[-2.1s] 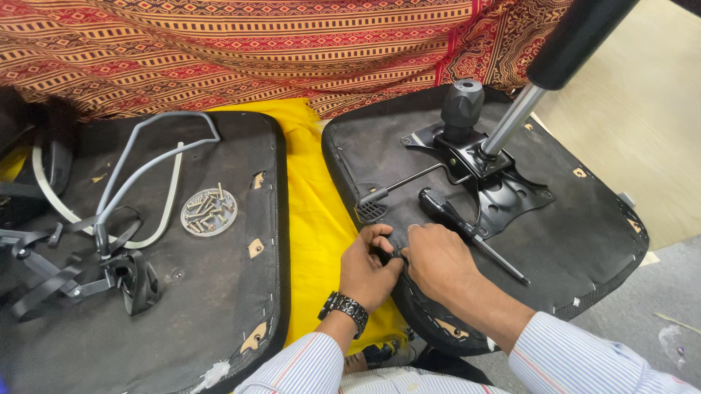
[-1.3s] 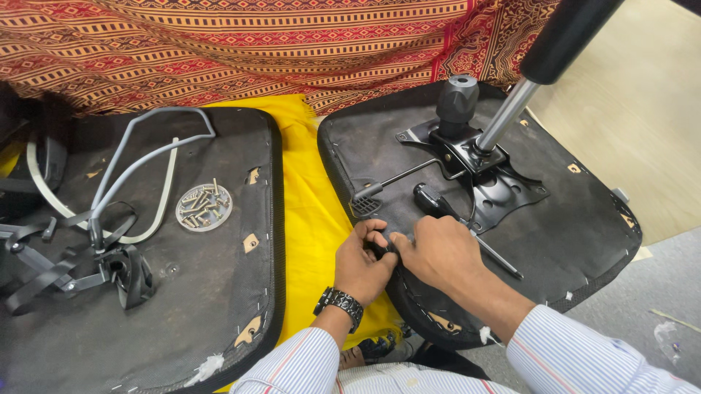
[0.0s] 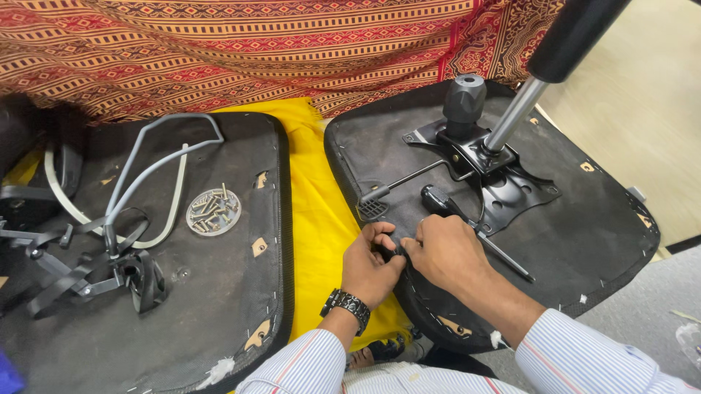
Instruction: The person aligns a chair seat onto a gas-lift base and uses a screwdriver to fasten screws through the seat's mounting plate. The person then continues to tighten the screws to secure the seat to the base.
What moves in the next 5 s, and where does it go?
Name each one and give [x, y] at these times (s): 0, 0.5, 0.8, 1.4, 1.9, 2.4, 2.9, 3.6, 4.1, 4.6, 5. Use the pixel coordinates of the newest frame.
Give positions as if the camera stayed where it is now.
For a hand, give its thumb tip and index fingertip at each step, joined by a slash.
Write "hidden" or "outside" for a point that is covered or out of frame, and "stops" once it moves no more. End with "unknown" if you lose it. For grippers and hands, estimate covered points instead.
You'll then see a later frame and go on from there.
left hand: [401, 259]/[392, 231] [402, 260]/[392, 231] [403, 258]/[393, 230] [405, 255]/[399, 238] [413, 257]/[409, 242] stops
right hand: [408, 244]/[426, 252] [416, 257]/[410, 243] [404, 249]/[414, 236] [420, 256]/[417, 254] [425, 263]/[421, 249] [409, 250]/[422, 251] [414, 251]/[414, 243] [407, 253]/[423, 235] [411, 247]/[424, 234] [410, 253]/[419, 232] [413, 247]/[413, 241]

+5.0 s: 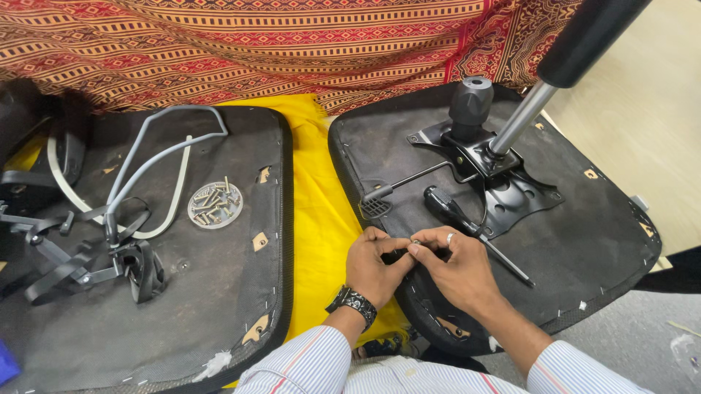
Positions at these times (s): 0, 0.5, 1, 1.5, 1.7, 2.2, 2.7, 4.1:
small silver screw: [415, 242] [426, 244] [420, 251] [385, 238] [330, 223] hidden hidden hidden
left hand: [415, 255]/[409, 241] [418, 257]/[413, 242] [416, 245]/[416, 239] [386, 251]/[381, 247] [331, 235]/[325, 233] [236, 209]/[228, 213] [218, 215]/[215, 209] [249, 195]/[243, 186]
right hand: [414, 248]/[414, 242] [427, 230]/[421, 230] [421, 230]/[415, 234] [429, 220]/[417, 238] [425, 224]/[416, 239] [420, 226]/[413, 237] stops

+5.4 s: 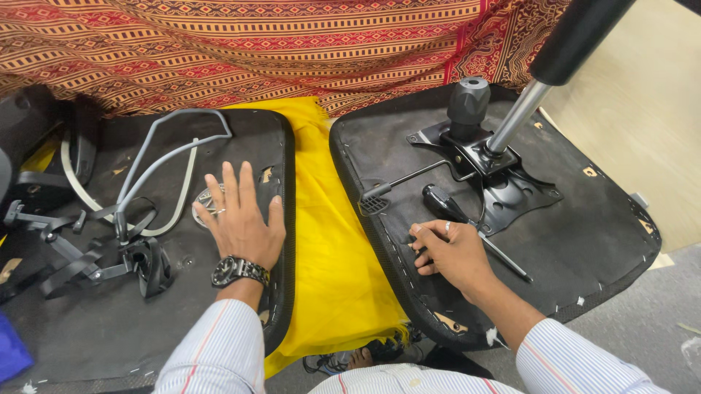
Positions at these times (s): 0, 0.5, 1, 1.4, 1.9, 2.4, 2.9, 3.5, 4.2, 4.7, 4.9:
black-handled screwdriver: [467, 223] [467, 223] [477, 229] [468, 230] [419, 258] [373, 260] [382, 258] [336, 247] [357, 233] [400, 218] [411, 219]
black chair seat: [494, 220] [494, 220] [494, 220] [494, 220] [494, 220] [494, 220] [490, 219] [473, 212] [470, 207] stops
gas-lift chair base with mounting plate: [516, 118] [516, 118] [516, 118] [516, 118] [516, 118] [516, 118] [520, 117] [498, 116] stops
left hand: [275, 202]/[243, 166] [336, 233]/[334, 227] [394, 248]/[383, 235] [413, 249]/[398, 233] [409, 239]/[408, 261] [403, 252]/[390, 269] [409, 264]/[389, 285] [371, 252]/[350, 271] [380, 237]/[375, 248] [415, 229]/[408, 238] [423, 232]/[414, 239]
right hand: [416, 228]/[410, 236] [426, 227]/[420, 235] [467, 239]/[479, 217] [462, 236]/[470, 227] [428, 262]/[421, 257] [560, 252]/[627, 244] [586, 262]/[553, 290] [542, 275]/[498, 299] [495, 265]/[508, 300] [516, 185]/[493, 204] [505, 194]/[488, 199]

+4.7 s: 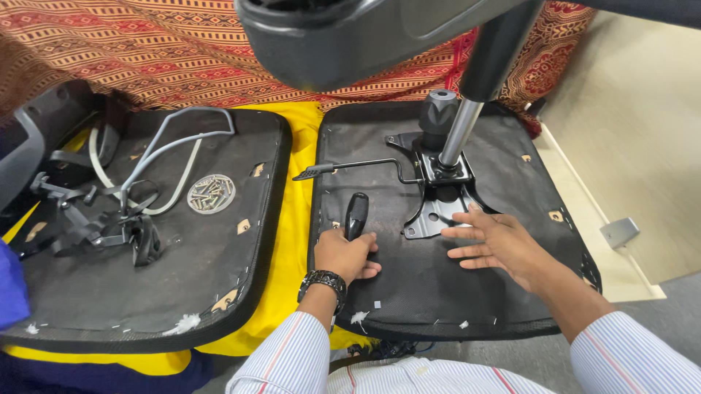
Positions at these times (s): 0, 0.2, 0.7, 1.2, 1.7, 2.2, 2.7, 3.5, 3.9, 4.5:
black-handled screwdriver: [354, 223] [363, 225] [366, 231] [370, 230] [372, 231] [373, 231] [372, 230] [372, 228] [371, 227] [334, 242]
left hand: [371, 235]/[368, 243] [378, 238]/[374, 245] [380, 244]/[376, 251] [396, 251]/[375, 257] [397, 253]/[382, 260] [396, 253]/[381, 261] [395, 251]/[382, 261] [393, 249]/[378, 257] [391, 247]/[377, 254] [350, 256]/[336, 266]
right hand: [468, 201]/[457, 219] [457, 209]/[452, 214] [452, 180]/[488, 159] [434, 123]/[450, 138] [428, 128]/[446, 145] [431, 128]/[449, 146] [429, 132]/[446, 149] [453, 181]/[475, 157] [507, 232]/[560, 217] [558, 235]/[598, 266]

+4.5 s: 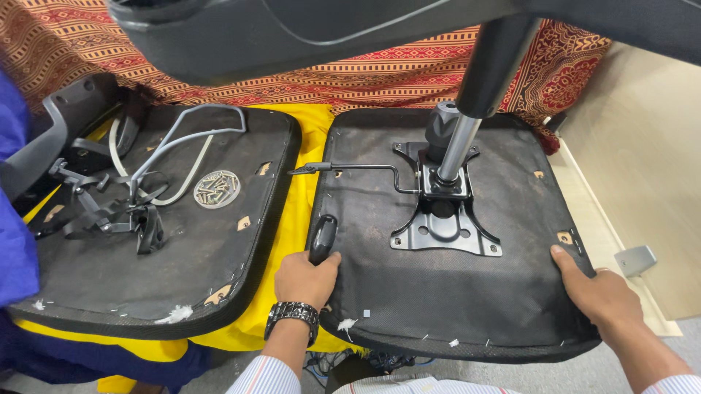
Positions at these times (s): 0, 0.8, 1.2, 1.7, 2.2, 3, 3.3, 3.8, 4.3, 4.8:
black-handled screwdriver: [323, 241] [306, 267] [310, 267] [317, 253] [326, 246] [388, 226] [434, 233] [467, 236] [469, 235] [474, 234]
left hand: [337, 256]/[323, 265] [323, 270]/[307, 293] [328, 272]/[307, 296] [333, 262]/[313, 278] [339, 253]/[323, 263] [388, 243]/[373, 235] [432, 250]/[428, 233] [408, 239]/[382, 216] [417, 250]/[398, 226] [419, 250]/[394, 228]
right hand: [554, 252]/[594, 287] [553, 244]/[580, 290] [554, 240]/[584, 283] [553, 234]/[581, 274] [552, 235]/[579, 274] [460, 235]/[468, 228] [449, 217]/[455, 202] [495, 200]/[495, 206] stops

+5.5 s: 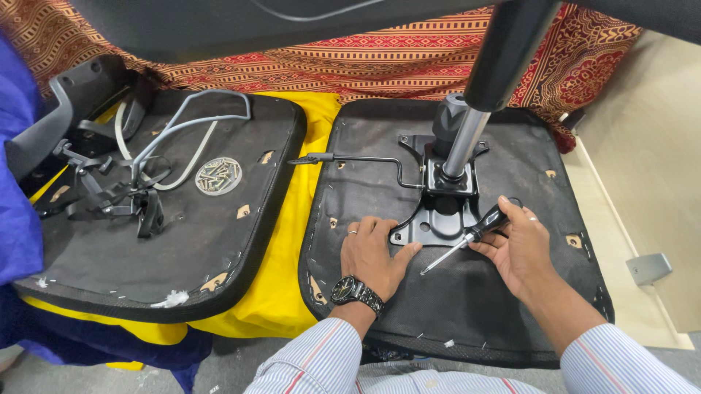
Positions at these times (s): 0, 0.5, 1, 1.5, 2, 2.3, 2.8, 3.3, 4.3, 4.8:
black-handled screwdriver: [474, 234] [473, 234] [472, 234] [469, 236] [467, 235] [464, 234] [462, 233] [460, 234] [495, 240] [504, 256]
left hand: [417, 247]/[393, 224] [416, 247]/[393, 225] [415, 247]/[393, 226] [417, 247]/[393, 225] [427, 243]/[392, 227] [426, 242]/[392, 226] [425, 240]/[392, 226] [424, 240]/[391, 225] [408, 238]/[399, 219] [400, 238]/[391, 220]
right hand: [503, 198]/[500, 209] [503, 200]/[499, 210] [501, 198]/[498, 209] [499, 199]/[496, 207] [493, 194]/[494, 202] [489, 193]/[491, 202] [486, 192]/[487, 201] [483, 194]/[486, 202] [534, 210]/[545, 217] [550, 235]/[562, 245]

